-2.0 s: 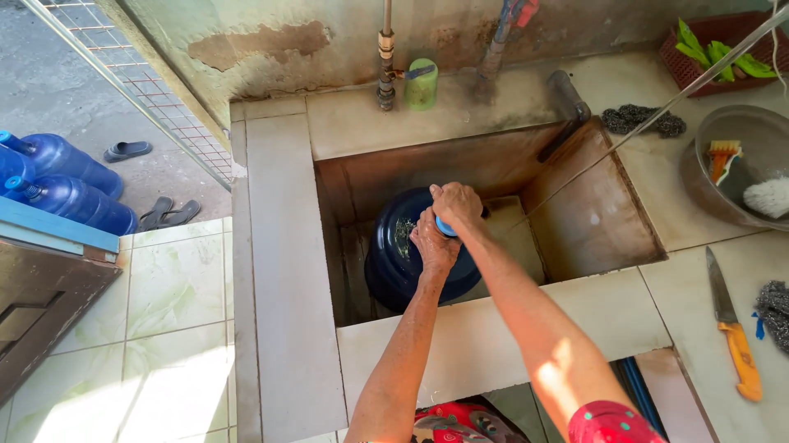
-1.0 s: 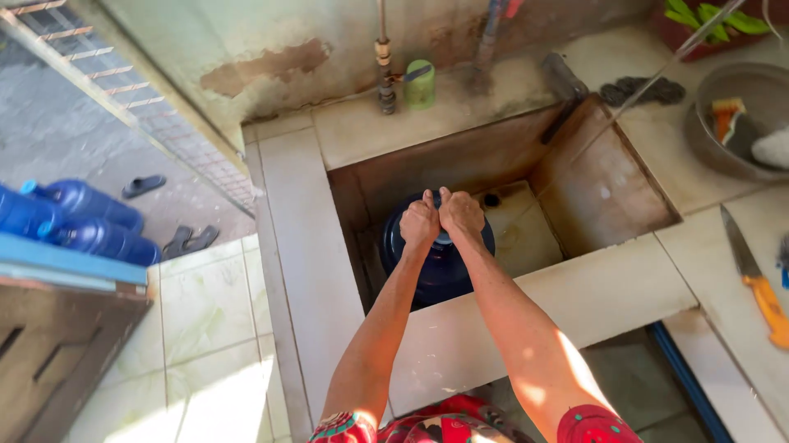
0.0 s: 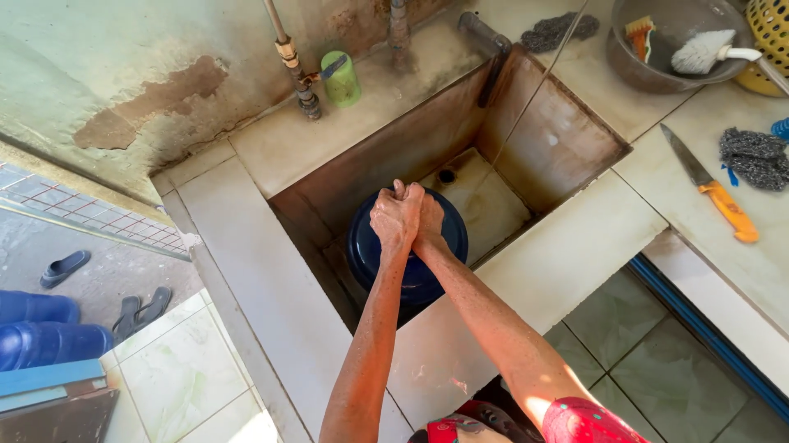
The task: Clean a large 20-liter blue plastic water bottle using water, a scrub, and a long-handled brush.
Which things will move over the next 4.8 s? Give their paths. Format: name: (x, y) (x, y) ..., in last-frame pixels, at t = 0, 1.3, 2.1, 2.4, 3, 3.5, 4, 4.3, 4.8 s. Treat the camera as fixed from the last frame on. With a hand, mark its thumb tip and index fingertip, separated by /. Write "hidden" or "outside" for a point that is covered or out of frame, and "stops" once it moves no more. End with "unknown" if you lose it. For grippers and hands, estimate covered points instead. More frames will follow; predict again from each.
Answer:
large blue water bottle: (407, 250) (404, 268) (460, 240) (520, 195) (523, 184) (519, 184) (422, 248) (382, 285) (258, 289)
light blue bottle cap: hidden (505, 217) (785, 268) outside outside hidden hidden hidden hidden
orange-handled knife: (710, 186) (710, 186) (710, 186) (720, 199) (723, 224) (635, 212) (549, 246) (484, 280) (493, 288)
left hand: (415, 185)/(401, 196) (424, 252)/(388, 224) (488, 200)/(457, 185) (540, 156)/(518, 133) (543, 138)/(516, 111) (542, 152)/(524, 125) (414, 231)/(382, 218) (405, 254)/(375, 242) (216, 282)/(47, 223)
right hand: (394, 183)/(403, 202) (502, 193)/(504, 212) outside (709, 214)/(723, 204) (722, 219)/(715, 205) (629, 209)/(613, 192) (538, 246)/(530, 238) (472, 283)/(462, 265) (481, 281)/(473, 266)

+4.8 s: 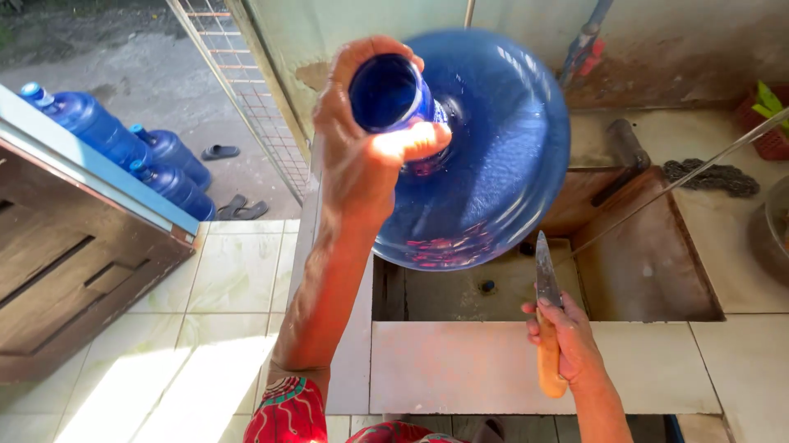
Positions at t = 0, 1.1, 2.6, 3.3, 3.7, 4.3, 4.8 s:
large blue water bottle: (462, 150) (415, 161) (442, 178) (437, 185) (441, 186) (451, 182) (448, 183)
orange-handled knife: (549, 314) (527, 310) (559, 324) (579, 324) (583, 336) (564, 344) (563, 345)
blue printed plastic neck seal: (425, 111) (439, 266) (477, 279) (485, 288) (489, 288) (487, 280) (487, 281)
left hand: (442, 137)/(409, 63) (427, 267)/(423, 249) (466, 282)/(467, 279) (481, 307)/(476, 276) (490, 306)/(479, 274) (489, 291)/(481, 276) (482, 291)/(479, 274)
right hand: (540, 303)/(538, 290) (525, 308)/(516, 296) (570, 343)/(558, 314) (606, 335)/(566, 298) (593, 349)/(577, 322) (566, 357)/(559, 325) (578, 357)/(557, 321)

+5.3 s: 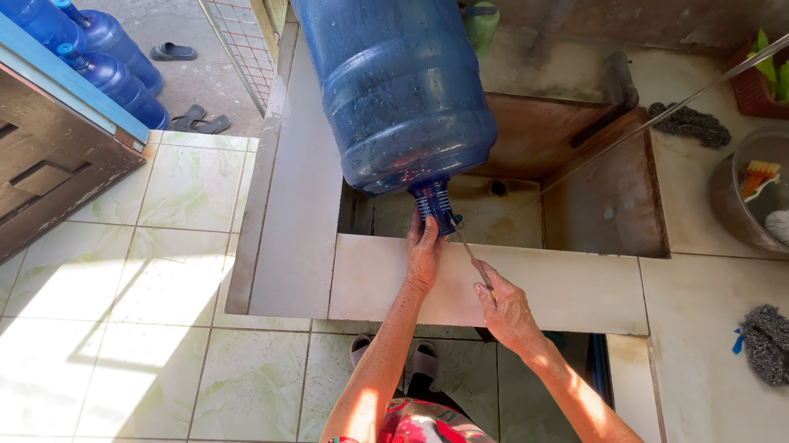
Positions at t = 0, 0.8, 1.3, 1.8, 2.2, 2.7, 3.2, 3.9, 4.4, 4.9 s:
large blue water bottle: (401, 92) (408, 91) (409, 90) (403, 90) (389, 94) (391, 94) (388, 90) (393, 87) (389, 82) (397, 80)
orange-handled knife: (486, 278) (477, 277) (498, 267) (507, 271) (501, 277) (494, 275) (480, 267) (484, 267) (472, 266) (479, 265)
left hand: (429, 217)/(425, 197) (434, 219)/(427, 199) (436, 220)/(429, 200) (430, 226)/(433, 209) (424, 221)/(430, 207) (427, 224)/(432, 206) (427, 223)/(431, 207) (429, 221)/(432, 203) (426, 218)/(431, 205) (427, 227)/(438, 214)
right hand: (479, 286)/(478, 257) (471, 285)/(475, 256) (504, 282)/(496, 245) (497, 277)/(497, 252) (493, 286)/(498, 254) (493, 287)/(493, 252) (475, 278)/(475, 253) (495, 290)/(491, 244) (475, 289)/(481, 244) (466, 245)/(462, 248)

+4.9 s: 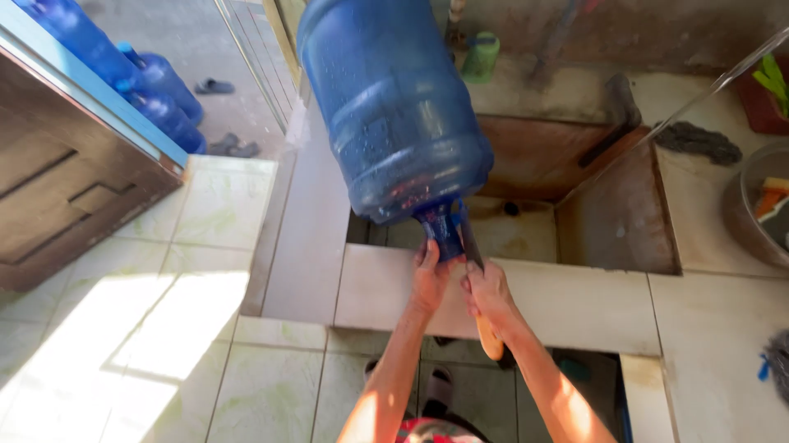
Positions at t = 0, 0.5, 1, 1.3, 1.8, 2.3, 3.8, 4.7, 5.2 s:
large blue water bottle: (394, 111) (375, 114) (357, 108) (374, 114) (364, 100) (399, 101) (400, 211) (407, 213) (407, 213)
orange-handled knife: (477, 277) (526, 303) (715, 314) (716, 354) stops
blue printed plastic neck seal: (445, 230) (427, 233) (424, 232) (420, 230) (411, 220) (424, 241) (392, 227) (568, 231) outside
left hand: (428, 244)/(439, 232) (433, 248)/(426, 228) (436, 247)/(424, 227) (435, 243)/(424, 226) (390, 227)/(412, 223) (422, 230)/(426, 228) (394, 230)/(390, 222) (559, 247)/(555, 212) (783, 328)/outside
right hand: (466, 260)/(464, 264) (519, 317)/(517, 301) (690, 323)/(724, 319) (577, 263)/(596, 245) (404, 253)/(424, 212) (478, 230)/(488, 196) (399, 186)/(412, 171) (581, 232)/(580, 217) outside

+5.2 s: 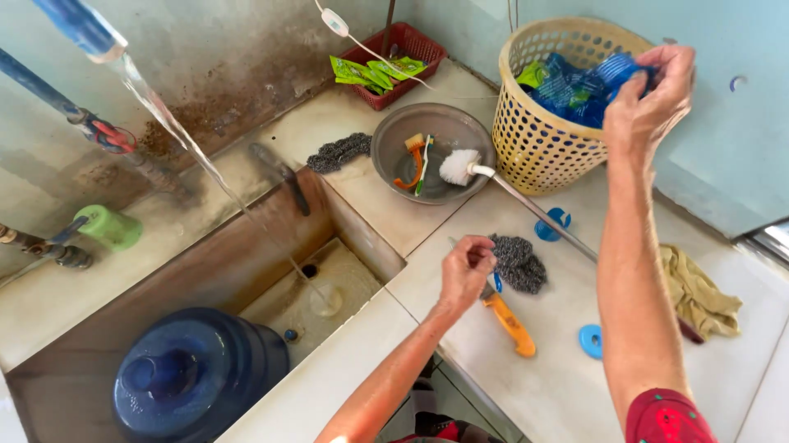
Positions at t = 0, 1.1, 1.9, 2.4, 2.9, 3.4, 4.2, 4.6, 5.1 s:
large blue water bottle: (197, 373) (190, 377) (193, 367) (181, 363) (217, 345) (203, 356) (208, 342) stops
steel wool scrubber: (518, 262) (345, 301) (145, 336) (186, 340) (221, 355) (206, 328) (228, 337) (142, 320) (162, 313)
left hand: (491, 257)/(489, 243) (131, 391)/(100, 398) (129, 373)/(94, 359) (126, 368)/(80, 357) (148, 356)/(159, 332) (152, 356)/(105, 360) (182, 364)/(137, 339) (189, 364)/(130, 348) (185, 366)/(114, 347)
right hand: (639, 79)/(639, 60) (327, 315)/(310, 293) (131, 341)/(103, 342) (165, 345)/(138, 345) (205, 370)/(182, 359) (190, 338)/(161, 333) (215, 354)/(189, 349) (129, 329)/(110, 330) (156, 319)/(130, 322)

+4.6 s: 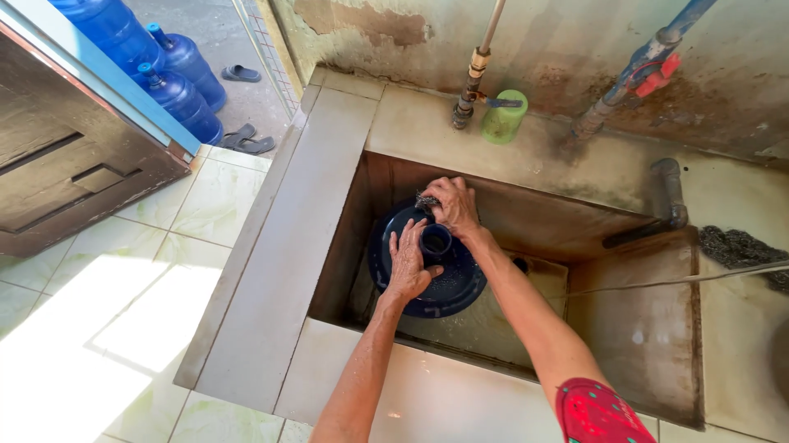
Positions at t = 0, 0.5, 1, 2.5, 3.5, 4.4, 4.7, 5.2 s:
steel wool scrubber: (428, 203) (440, 210) (458, 269) (488, 248) (457, 255) (443, 210) (443, 221) (451, 216)
left hand: (442, 274)/(427, 226) (443, 275)/(428, 219) (431, 227)/(424, 216) (427, 235)/(442, 223) (437, 228)/(446, 209) (449, 271)/(423, 222) (452, 274)/(428, 224) (450, 271)/(430, 221)
right hand: (433, 210)/(426, 200) (453, 221)/(441, 208) (466, 280)/(456, 260) (485, 242)/(490, 236) (466, 246)/(466, 233) (440, 212)/(449, 207) (441, 218)/(435, 221) (455, 216)/(448, 215)

